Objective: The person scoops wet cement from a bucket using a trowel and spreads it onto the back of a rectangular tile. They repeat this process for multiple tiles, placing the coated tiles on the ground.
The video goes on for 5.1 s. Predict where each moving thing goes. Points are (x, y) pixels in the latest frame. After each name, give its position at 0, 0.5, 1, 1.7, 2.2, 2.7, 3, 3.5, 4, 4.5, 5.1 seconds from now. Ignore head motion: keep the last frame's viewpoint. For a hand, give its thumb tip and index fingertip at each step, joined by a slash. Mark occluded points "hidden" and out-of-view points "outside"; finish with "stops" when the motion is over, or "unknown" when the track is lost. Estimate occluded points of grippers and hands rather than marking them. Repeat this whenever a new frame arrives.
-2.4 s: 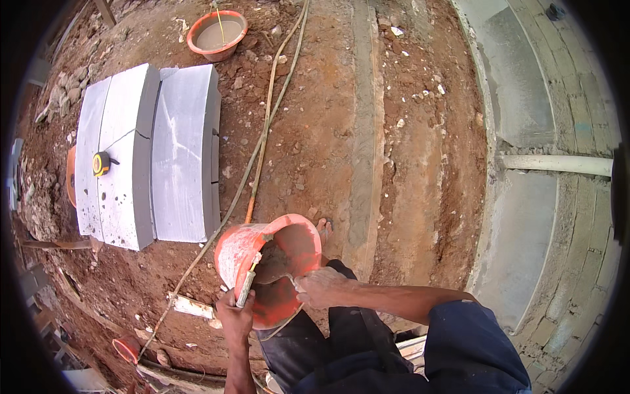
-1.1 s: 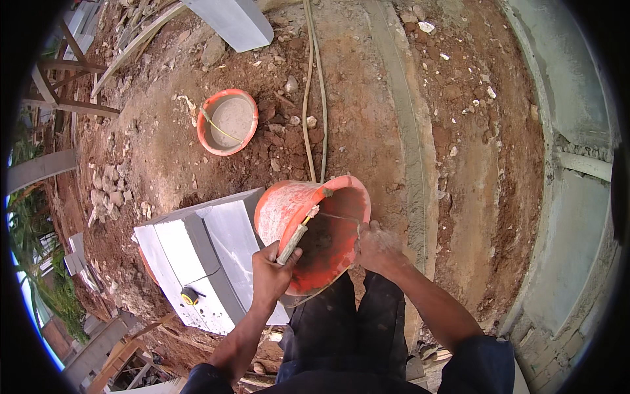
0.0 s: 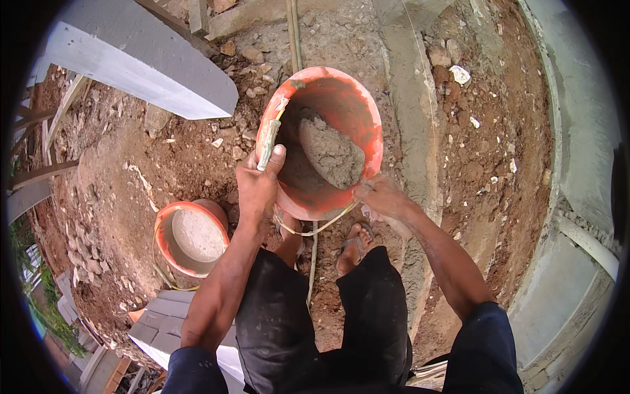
orange bucket with white handle grip: (319, 144) (303, 130) (309, 125) (334, 138) (330, 134) (314, 125) (316, 124) (340, 130) (342, 128) (343, 130) (338, 116)
steel trowel with wooden handle: (340, 163) (400, 91) (411, 70) (352, 133) (320, 163) (416, 102) (415, 105) (311, 139) (329, 117) (360, 120) (317, 144)
left hand: (281, 146)/(282, 156) (263, 138)/(260, 138) (271, 134)/(260, 123) (319, 148)/(310, 129) (304, 141)/(291, 125) (269, 127)/(258, 114) (284, 133)/(273, 115) (316, 136)/(314, 105) (327, 127)/(328, 98) (332, 138)/(332, 110) (315, 108)/(310, 84)
right hand: (357, 191)/(364, 204) (398, 89)/(394, 99) (405, 88)/(413, 90) (363, 162)/(368, 153) (332, 189)/(339, 199) (410, 118)/(415, 117) (399, 140)/(411, 135) (330, 173)/(330, 153) (339, 152)/(343, 144) (357, 142)/(359, 142) (326, 153)/(317, 169)

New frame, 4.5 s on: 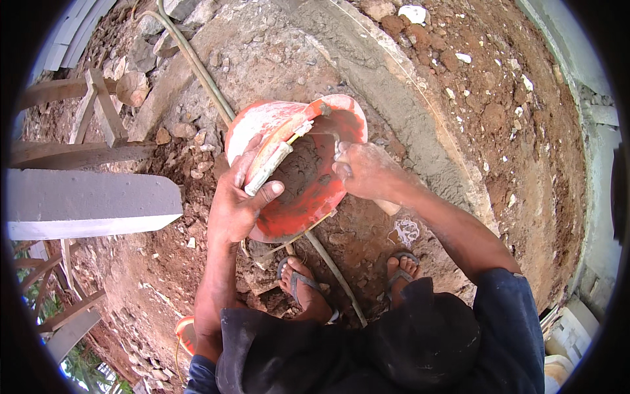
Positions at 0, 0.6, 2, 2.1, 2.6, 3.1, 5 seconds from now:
orange bucket with white handle grip: (297, 165) (282, 149) (283, 155) (288, 153) (298, 152) (301, 145) (287, 154)
steel trowel with wooden handle: (327, 133) (284, 196) (293, 116) (296, 161) (287, 142) (290, 118) (428, 159)
left hand: (284, 187)/(270, 146) (239, 160)/(228, 131) (257, 160)/(247, 123) (258, 157)/(249, 122) (288, 146)/(284, 109) (290, 136)/(282, 101) (237, 151)/(227, 124)
right hand: (337, 164)/(343, 160) (302, 201)/(301, 227) (331, 173)/(330, 157) (337, 189)/(335, 177) (302, 179)/(304, 164) (318, 171)/(323, 157) (419, 173)/(429, 181)

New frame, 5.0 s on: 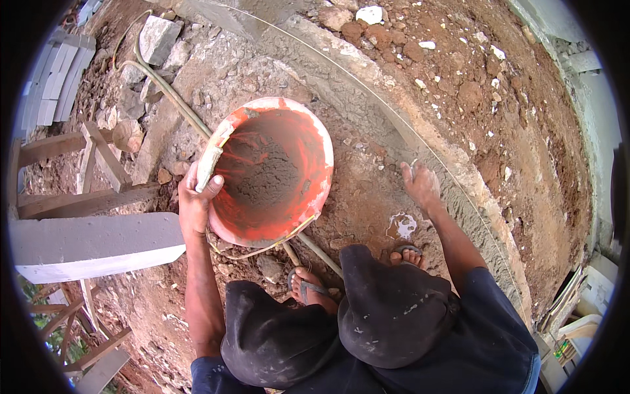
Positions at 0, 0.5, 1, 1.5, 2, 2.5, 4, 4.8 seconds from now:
orange bucket with white handle grip: (268, 171) (271, 166) (263, 170) (281, 163) (292, 165) (295, 174) (262, 162) (279, 163)
steel trowel with wooden handle: (406, 150) (240, 190) (259, 151) (277, 159) (300, 194) (323, 140) (371, 169) (261, 159)
left hand: (224, 177)/(212, 155) (244, 161)/(235, 136) (237, 163)/(229, 139) (265, 150)/(256, 122) (280, 155)/(273, 126) (302, 178)/(290, 144) (212, 176)/(201, 153) (255, 168)/(244, 140)
right hand: (400, 164)/(412, 170) (272, 220)/(263, 186) (302, 182)/(289, 166) (308, 183)/(309, 171) (326, 214)/(335, 213) (330, 165)/(334, 165) (393, 211)/(397, 196) (304, 199)/(299, 179)

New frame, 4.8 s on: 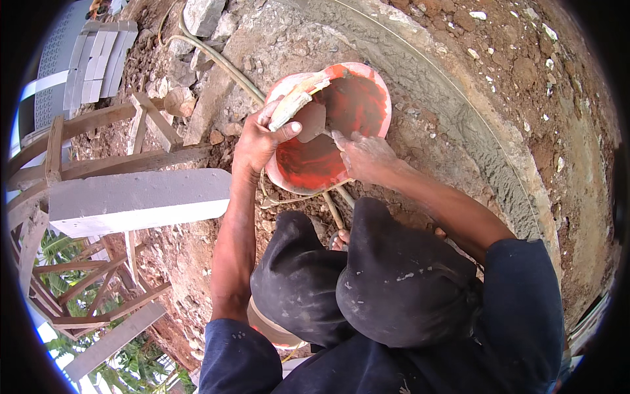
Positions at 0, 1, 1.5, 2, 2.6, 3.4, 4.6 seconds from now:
orange bucket with white handle grip: (328, 126) (331, 122) (324, 124) (319, 127) (286, 122) (221, 157) outside
steel trowel with wooden handle: (313, 123) (352, 141) (353, 109) (333, 122) (399, 168) (447, 149) outside
left hand: (303, 129)/(294, 103) (314, 116)/(307, 91) (303, 123)/(302, 97) (292, 157)/(292, 102) (228, 150)/(220, 131) (229, 174)/(217, 156) unknown
right hand: (355, 165)/(351, 145) (378, 160)/(382, 159) (369, 127)/(373, 123) (351, 134)/(361, 145) (428, 209)/(417, 210) (470, 205)/(479, 198) outside

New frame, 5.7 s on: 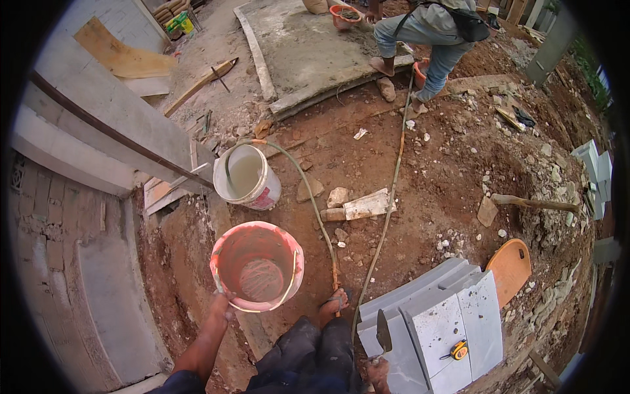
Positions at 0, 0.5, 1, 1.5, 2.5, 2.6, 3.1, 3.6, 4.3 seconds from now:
orange bucket with white handle grip: (257, 265) (305, 178) (330, 126) (328, 116) stops
steel trowel with wooden handle: (383, 335) (384, 306) (347, 286) (332, 281) (344, 307) (339, 312) (351, 296) (335, 236) (247, 317)
left hand: (231, 295)/(229, 288) (275, 185)/(275, 180) (311, 124)/(309, 124) (310, 135)/(306, 133) (271, 152)/(268, 150) (275, 153)/(274, 146) (248, 169)/(245, 172) (237, 155)/(237, 157) (326, 202)/(325, 189)
right hand: (363, 361)/(371, 362) (358, 333)/(365, 334) (308, 302)/(316, 304) (294, 289)/(302, 291) (318, 308)/(322, 312) (322, 312)/(326, 314) (331, 314)/(336, 314) (322, 268)/(329, 268) (221, 309)/(221, 310)

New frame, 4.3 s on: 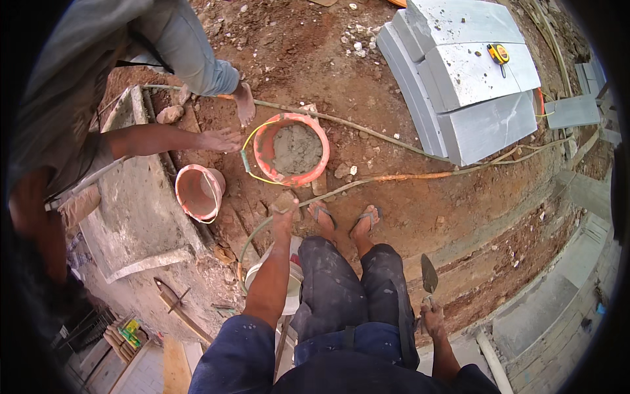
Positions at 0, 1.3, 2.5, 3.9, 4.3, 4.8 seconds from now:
steel trowel with wooden handle: (429, 278) (431, 299) (505, 182) (504, 202) (509, 204) (507, 179)
orange bucket with green handle grip: (291, 150) (475, 212) (499, 166) stops
left hand: (294, 198)/(278, 198) (487, 206)/(486, 207) (517, 144)/(512, 142) (518, 143)/(514, 141) (519, 145)/(514, 143) (522, 149)/(516, 148)
right hand: (422, 306)/(423, 304) (419, 313)/(415, 314) (504, 187)/(499, 191) (503, 201)/(501, 208) (503, 204)/(501, 208) (505, 193)/(504, 194)

